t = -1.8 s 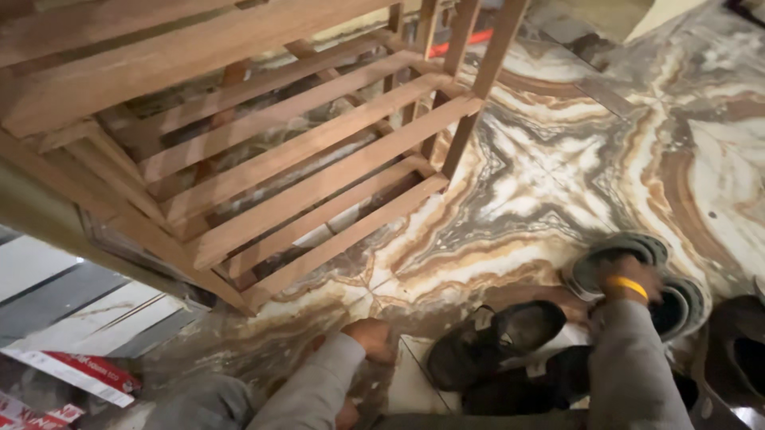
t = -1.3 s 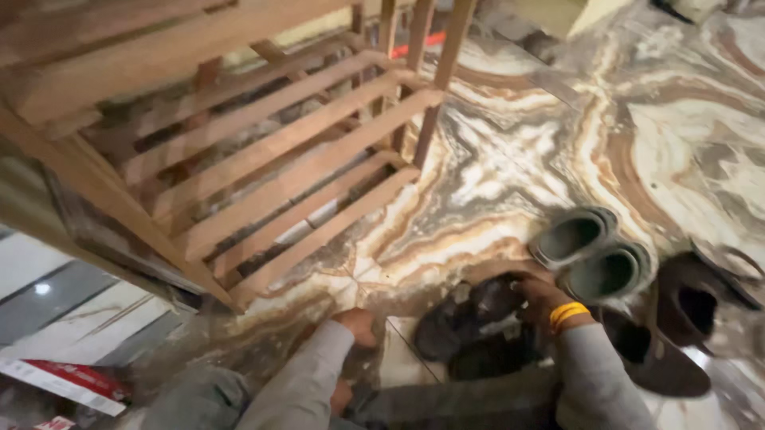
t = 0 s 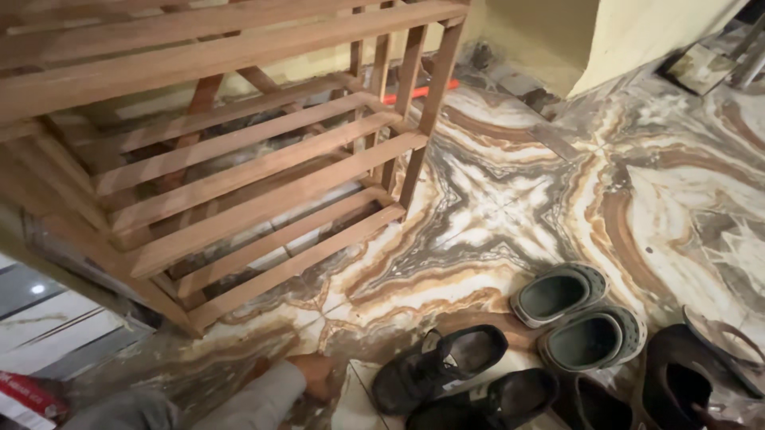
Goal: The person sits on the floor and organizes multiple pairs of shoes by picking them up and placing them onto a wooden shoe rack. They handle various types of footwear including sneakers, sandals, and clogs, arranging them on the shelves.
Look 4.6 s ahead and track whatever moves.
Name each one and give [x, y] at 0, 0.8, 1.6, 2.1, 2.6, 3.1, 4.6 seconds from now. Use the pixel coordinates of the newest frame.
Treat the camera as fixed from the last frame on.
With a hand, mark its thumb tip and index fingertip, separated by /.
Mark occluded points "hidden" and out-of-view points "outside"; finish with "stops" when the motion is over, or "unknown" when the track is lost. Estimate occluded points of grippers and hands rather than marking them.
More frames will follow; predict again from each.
brown loafer: [681, 380] [517, 221] [344, 302] [382, 309] [380, 301] [272, 236] [197, 271]
brown loafer: [598, 408] [598, 408] [598, 408] [598, 408] [598, 408] [598, 408] [620, 422]
left hand: [331, 401]/[328, 379] [321, 398]/[322, 370] [332, 334]/[322, 334] [369, 328]/[354, 338] [365, 331]/[362, 328] [261, 289]/[245, 267] [366, 379]/[364, 337]
right hand: [681, 375]/[697, 398] [557, 279]/[558, 287] [400, 326]/[395, 330] [394, 322]/[403, 327] [407, 316]/[404, 314] [409, 311]/[408, 312] [608, 347]/[631, 356]

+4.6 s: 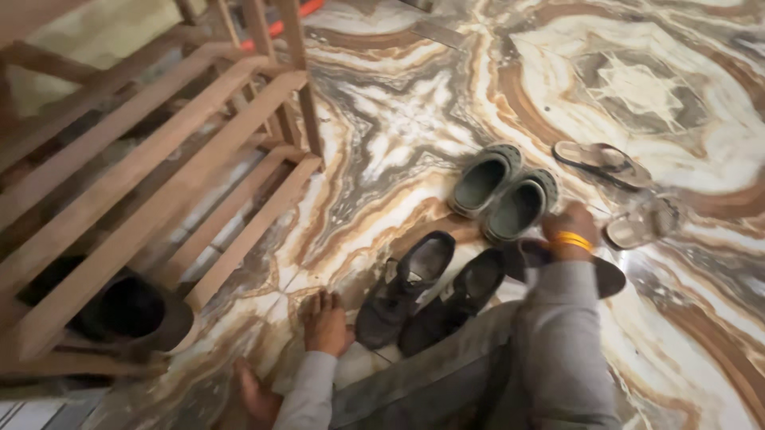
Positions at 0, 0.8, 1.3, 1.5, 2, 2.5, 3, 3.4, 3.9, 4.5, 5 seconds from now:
brown loafer: [114, 305] [114, 305] [114, 305] [114, 305] [114, 305] [114, 305] [114, 305] [85, 312] [135, 286] [134, 299] [104, 309]
brown loafer: [568, 269] [527, 209] [302, 287] [299, 284] [311, 240] [174, 256] [171, 255] [155, 261] [203, 250] [201, 253] [156, 260]
left hand: [350, 329]/[333, 294] [334, 321]/[334, 298] [286, 288]/[279, 305] [305, 321]/[270, 299] [279, 299]/[277, 274] [197, 306]/[161, 291] [214, 283]/[190, 287] [176, 272]/[139, 291] [206, 284]/[186, 298] [243, 308]/[208, 286] [202, 286]/[177, 293]
right hand: [543, 211]/[563, 211] [550, 216]/[556, 184] [370, 290]/[373, 258] [412, 266]/[421, 254] [418, 260]/[428, 251] [412, 264]/[421, 252] [422, 256]/[427, 250] [423, 256]/[426, 251] [419, 262]/[425, 252] [412, 264]/[420, 250] [409, 269]/[416, 256]

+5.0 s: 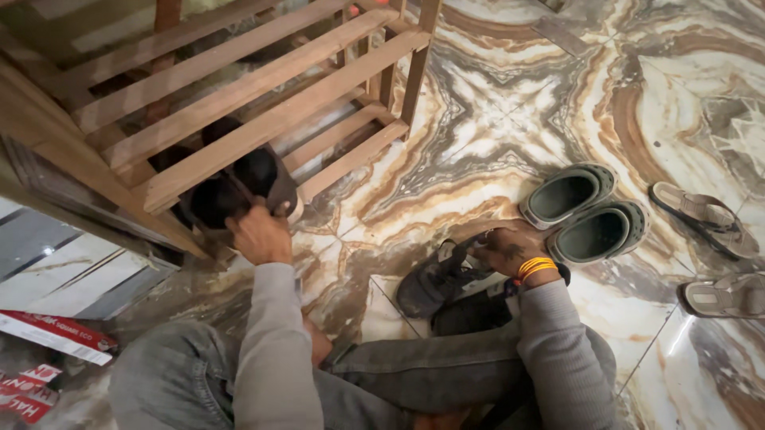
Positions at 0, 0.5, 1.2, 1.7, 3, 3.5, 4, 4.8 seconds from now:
black lace-up sneaker: [448, 275] [448, 275] [448, 275] [459, 269] [454, 236] [454, 236] [454, 236] [428, 196]
black lace-up sneaker: [480, 311] [480, 311] [480, 311] [480, 311] [480, 311] [493, 305] [458, 267] [441, 250]
left hand: [286, 207]/[265, 206] [267, 218]/[261, 202] [374, 271]/[373, 263] [378, 270]/[373, 265] [384, 268]/[377, 265] [394, 271]/[388, 267] [387, 245]/[383, 245] [467, 309]/[469, 275]
right hand: [472, 252]/[480, 243] [473, 251]/[482, 245] [473, 251]/[482, 243] [500, 249]/[501, 242] [513, 236]/[519, 228] [497, 299]/[502, 277] [470, 268]/[465, 249] [457, 239]/[471, 228]

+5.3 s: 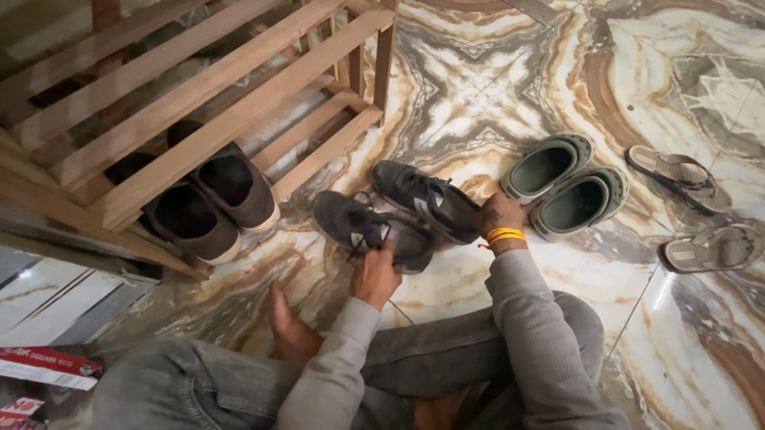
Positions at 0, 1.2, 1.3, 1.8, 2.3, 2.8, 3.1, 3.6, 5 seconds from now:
black lace-up sneaker: [428, 201] [424, 193] [422, 193] [422, 193] [418, 191] [421, 192] [420, 187] [407, 173] [337, 90]
black lace-up sneaker: [373, 231] [395, 226] [394, 226] [395, 225] [393, 225] [395, 225] [396, 220] [383, 213] [302, 111]
left hand: [400, 268]/[392, 245] [365, 266]/[362, 256] [359, 273]/[358, 265] [360, 276]/[361, 274] [360, 274]/[357, 271] [359, 273]/[353, 269] [359, 269]/[354, 265] [361, 267]/[363, 266] [359, 259]/[361, 264]
right hand: [477, 213]/[486, 210] [433, 241]/[453, 230] [437, 243]/[454, 231] [439, 241]/[459, 237] [440, 240]/[457, 241] [446, 236]/[463, 237] [453, 222]/[468, 219] [439, 201]/[458, 199] [436, 293]/[443, 277]

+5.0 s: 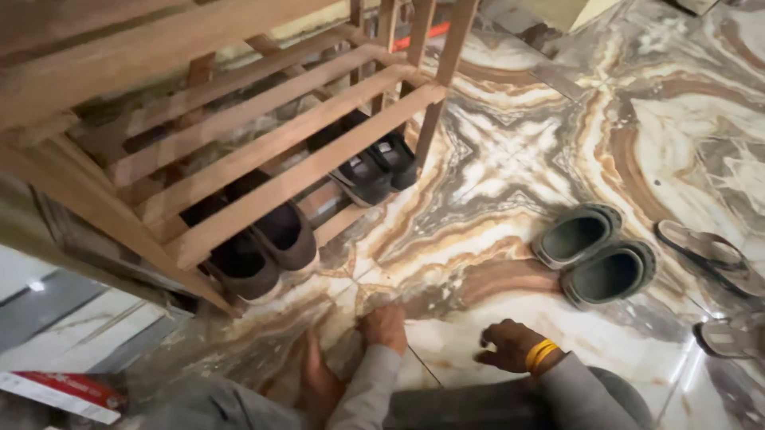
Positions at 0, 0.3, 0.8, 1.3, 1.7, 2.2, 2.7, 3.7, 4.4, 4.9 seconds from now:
green clog: [576, 235] [576, 235] [576, 235] [575, 233] [549, 245] [421, 285] [402, 279] stops
green clog: [608, 274] [608, 274] [608, 274] [615, 268] [587, 273] [470, 293] [453, 298] [445, 302] [446, 307] [442, 308]
left hand: [394, 313]/[395, 318] [393, 320]/[393, 324] [371, 370]/[379, 336] [375, 367]/[389, 316] [375, 363]/[385, 316] [388, 347]/[381, 328] [437, 356]/[445, 310] [440, 342]/[435, 302] [427, 341]/[433, 301] [420, 308]/[412, 285]
right hand: [476, 359]/[483, 342] [464, 319]/[470, 307] [509, 283]/[511, 263] [554, 252]/[584, 237] [535, 283]/[539, 258] [441, 332]/[439, 320] [467, 295]/[473, 291] [463, 303]/[467, 301] [500, 288]/[507, 278] [463, 304]/[478, 288]

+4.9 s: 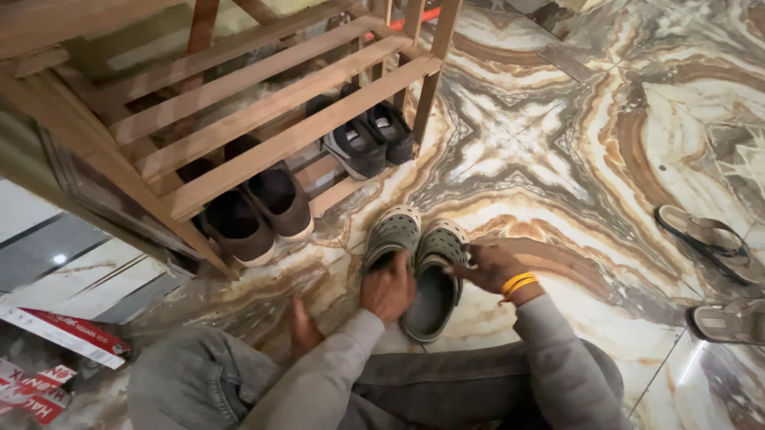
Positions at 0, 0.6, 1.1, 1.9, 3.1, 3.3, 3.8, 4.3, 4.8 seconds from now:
green clog: [391, 248] [402, 266] [378, 175] [186, 109] [177, 122] stops
green clog: [435, 278] [489, 289] [494, 285] [495, 284] [497, 282] [495, 279] [441, 273] [412, 279] [355, 123]
left hand: [410, 273]/[404, 251] [384, 272]/[377, 272] [358, 214]/[344, 217] [211, 123]/[167, 99] [390, 277]/[390, 266] [394, 323]/[396, 320] [424, 298]/[399, 289] [400, 274]/[388, 276] [331, 134]/[314, 153]
right hand: [453, 271]/[470, 258] [509, 260]/[515, 253] [511, 253]/[524, 248] [503, 253]/[516, 246] [499, 255]/[515, 249] [501, 256]/[520, 251] [456, 254]/[464, 249] [470, 242]/[473, 234] [491, 262]/[502, 253]

